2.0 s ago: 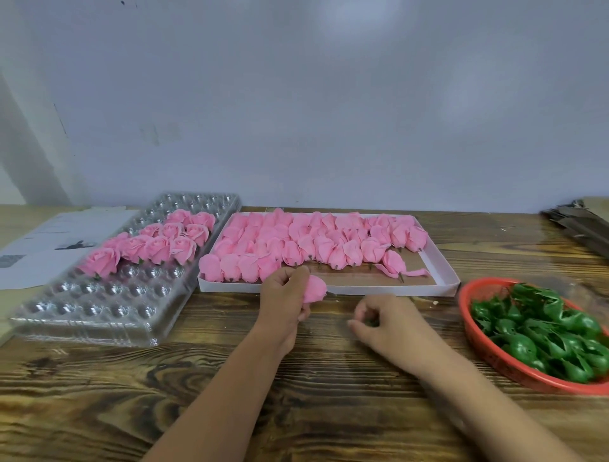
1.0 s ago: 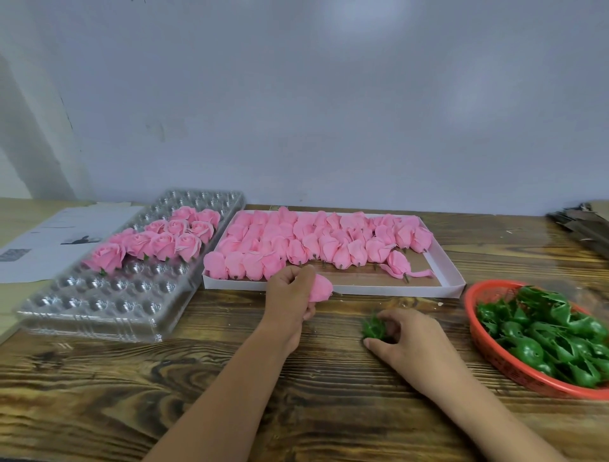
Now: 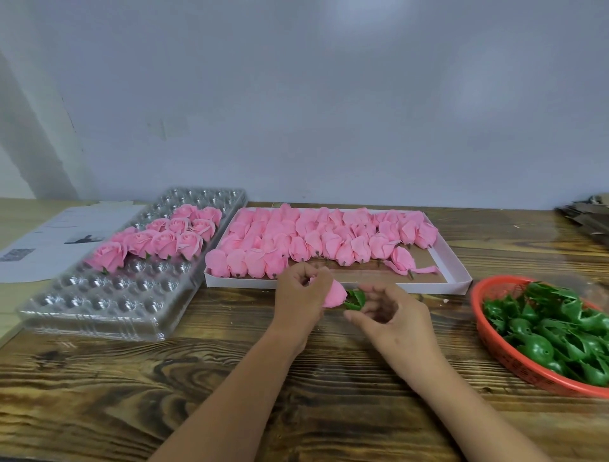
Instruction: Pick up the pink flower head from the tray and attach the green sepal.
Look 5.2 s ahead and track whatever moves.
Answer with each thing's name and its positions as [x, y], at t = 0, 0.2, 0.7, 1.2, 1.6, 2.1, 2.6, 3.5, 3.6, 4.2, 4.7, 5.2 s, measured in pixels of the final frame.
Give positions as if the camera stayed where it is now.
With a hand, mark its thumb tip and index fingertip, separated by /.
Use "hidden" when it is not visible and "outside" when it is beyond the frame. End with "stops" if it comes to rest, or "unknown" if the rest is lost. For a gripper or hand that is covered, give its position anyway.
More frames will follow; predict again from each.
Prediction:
left hand: [325, 271]/[326, 284] [324, 270]/[325, 284] [329, 272]/[330, 286] [326, 273]/[327, 287] [328, 274]/[329, 286] [327, 274]/[330, 287] [327, 273]/[328, 286] [327, 272]/[329, 285] [327, 272]/[329, 285] [327, 272]/[329, 286] [329, 273]/[331, 286] [333, 276]/[342, 286]

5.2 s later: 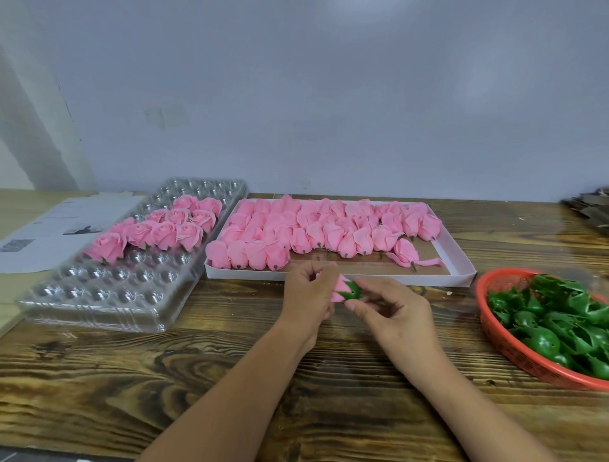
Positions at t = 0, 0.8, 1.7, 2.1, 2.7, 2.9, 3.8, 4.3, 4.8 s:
pink rose head: [339, 288] [337, 286] [342, 287] [338, 292] [341, 295] [342, 296] [346, 282] [350, 281] [357, 285]
left hand: [335, 267]/[344, 278] [332, 265]/[337, 276] [342, 257]/[346, 277] [335, 264]/[343, 284] [336, 269]/[342, 289] [337, 268]/[340, 287] [376, 297]/[376, 283] [379, 296]/[375, 273] [384, 294]/[386, 279]
right hand: [344, 305]/[351, 278] [358, 299]/[353, 295] [363, 299]/[360, 305] [355, 306]/[351, 308] [357, 308]/[352, 309] [354, 309]/[348, 314] [358, 311]/[355, 321] [349, 308]/[344, 303] [345, 309]/[344, 295]

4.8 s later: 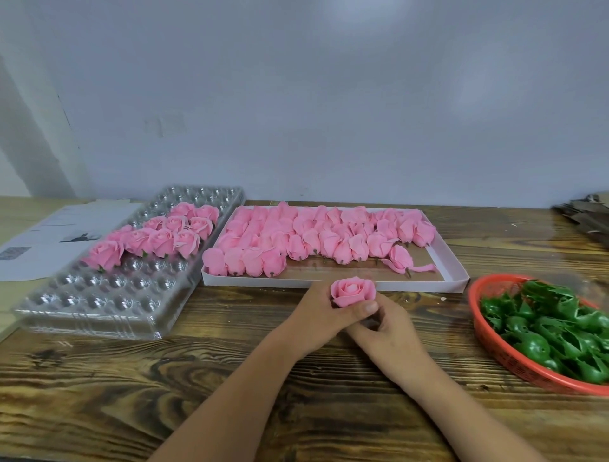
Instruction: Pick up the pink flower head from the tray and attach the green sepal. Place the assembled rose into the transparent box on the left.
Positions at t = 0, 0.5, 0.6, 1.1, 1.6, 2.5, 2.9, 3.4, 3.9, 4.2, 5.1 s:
pink rose head: [352, 291] [349, 301] [345, 302] [356, 296] [348, 309] [359, 293] [261, 232] [101, 236] [128, 249] [124, 252] [130, 253]
left hand: [378, 300]/[380, 286] [372, 280]/[379, 277] [371, 290]/[379, 287] [385, 316]/[377, 272] [375, 310]/[381, 298] [372, 317]/[362, 264] [277, 253]/[260, 208] [124, 248]/[94, 210] [145, 258]/[115, 233] [143, 259]/[111, 236] [133, 265]/[125, 238]
right hand: [340, 315]/[339, 301] [336, 320]/[329, 305] [336, 322]/[330, 312] [345, 315]/[333, 297] [338, 326]/[325, 315] [355, 317]/[355, 317] [339, 319]/[354, 287] [350, 310]/[354, 289] [356, 312]/[355, 292] stops

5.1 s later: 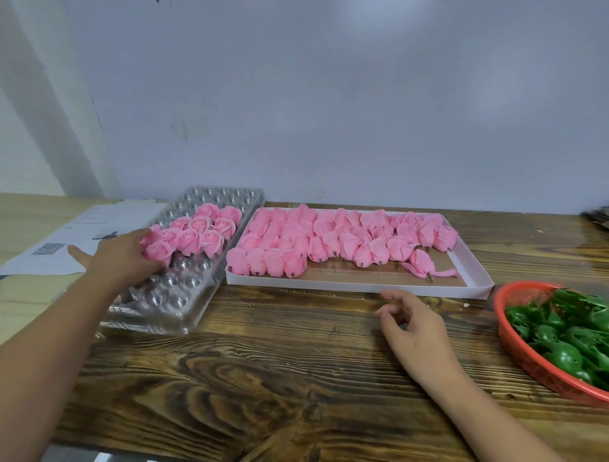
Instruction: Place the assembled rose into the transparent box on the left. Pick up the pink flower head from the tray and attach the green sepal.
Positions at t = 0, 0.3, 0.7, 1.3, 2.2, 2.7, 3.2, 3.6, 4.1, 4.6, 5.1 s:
pink rose head: [422, 263] [422, 263] [422, 263] [420, 261] [419, 258] [417, 255] [421, 254] [353, 275] [343, 290] [344, 296] [334, 290]
left hand: [161, 262]/[154, 237] [169, 263]/[151, 240] [180, 249]/[183, 237] [300, 314]/[313, 307] [297, 312]/[310, 311] [298, 312]/[310, 314] [300, 313]/[313, 315] [384, 287]/[383, 288] [378, 288]/[379, 284] [380, 287]/[384, 290] [348, 270]/[363, 287]
right hand: [382, 316]/[378, 296] [383, 315]/[377, 296] [397, 297]/[391, 294] [417, 269]/[434, 276] [412, 268]/[425, 266] [414, 257]/[422, 257] [413, 252]/[418, 258] [359, 288]/[343, 278] [347, 301]/[332, 299] [352, 290]/[328, 300] [339, 313]/[332, 320]

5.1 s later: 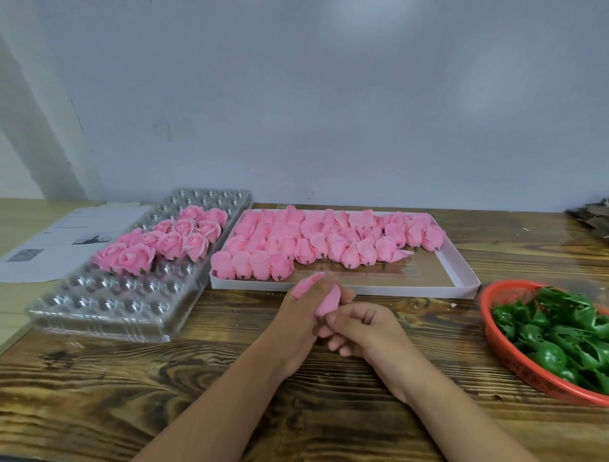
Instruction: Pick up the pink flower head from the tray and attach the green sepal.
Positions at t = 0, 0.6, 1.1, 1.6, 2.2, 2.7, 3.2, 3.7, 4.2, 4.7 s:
left hand: [333, 273]/[348, 290] [332, 274]/[341, 290] [334, 276]/[347, 293] [331, 268]/[357, 279] [360, 286]/[371, 288] [356, 289]/[367, 290] [359, 293]/[368, 302] [338, 270]/[355, 290] [352, 293]/[361, 287] [369, 298]/[371, 283]
right hand: [324, 317]/[317, 324] [326, 320]/[320, 324] [327, 319]/[321, 327] [338, 301]/[331, 302] [335, 307]/[318, 302] [329, 310]/[317, 303] [334, 312]/[316, 308] [317, 322]/[333, 303] [319, 321]/[318, 298] [331, 313]/[331, 295]

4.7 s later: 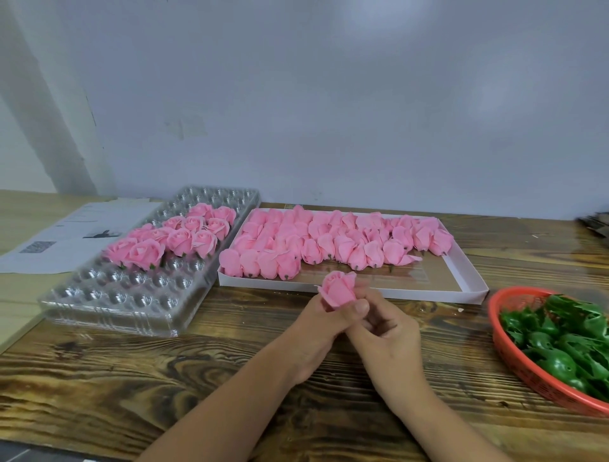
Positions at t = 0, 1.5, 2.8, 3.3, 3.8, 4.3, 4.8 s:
pink rose head: [338, 289] [323, 300] [315, 300] stops
green plastic sepal: hidden hidden hidden hidden [569, 310] [607, 297] [598, 298]
left hand: [379, 299]/[379, 284] [358, 287]/[370, 293] [326, 266]/[326, 291] stops
right hand: [339, 314]/[340, 296] [328, 325]/[327, 302] [554, 342]/[550, 335] [562, 337]/[544, 321] [570, 310]/[544, 300] [593, 312]/[595, 301] [601, 315]/[582, 285]

